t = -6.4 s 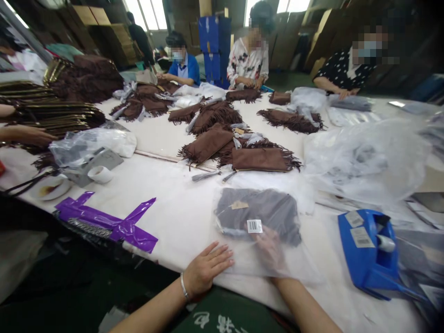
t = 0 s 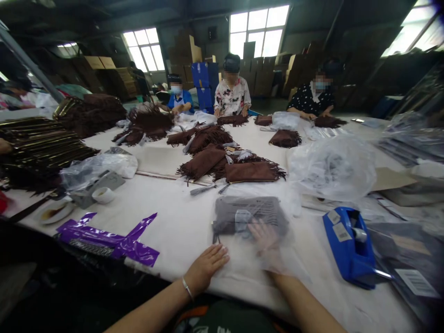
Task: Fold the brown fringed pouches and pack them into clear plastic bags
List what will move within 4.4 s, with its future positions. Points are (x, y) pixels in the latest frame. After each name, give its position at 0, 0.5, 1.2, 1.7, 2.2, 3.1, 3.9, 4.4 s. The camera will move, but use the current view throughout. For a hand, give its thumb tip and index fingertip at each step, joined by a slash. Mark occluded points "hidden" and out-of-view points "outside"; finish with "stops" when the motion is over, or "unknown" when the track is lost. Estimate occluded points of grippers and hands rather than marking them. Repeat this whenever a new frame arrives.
brown pouch in clear plastic bag: (248, 224) (249, 227) (251, 230) (249, 250) (253, 245) (250, 243) (247, 245) (248, 247)
piece of clear tape: hidden hidden hidden hidden hidden (391, 274) (282, 244) (267, 225)
left hand: (213, 268)/(230, 260) (202, 267)/(229, 262) (206, 243)/(210, 242) (209, 234)/(208, 231) (248, 243)/(245, 242) (249, 240)/(245, 240) (246, 244)/(243, 243) (246, 245)/(242, 242)
right hand: (256, 243)/(249, 228) (288, 294)/(274, 283) (296, 270)/(290, 264) (299, 275)/(291, 265) (304, 265)/(303, 274) (401, 282)/(392, 282) (292, 258)/(290, 232) (267, 231)/(266, 215)

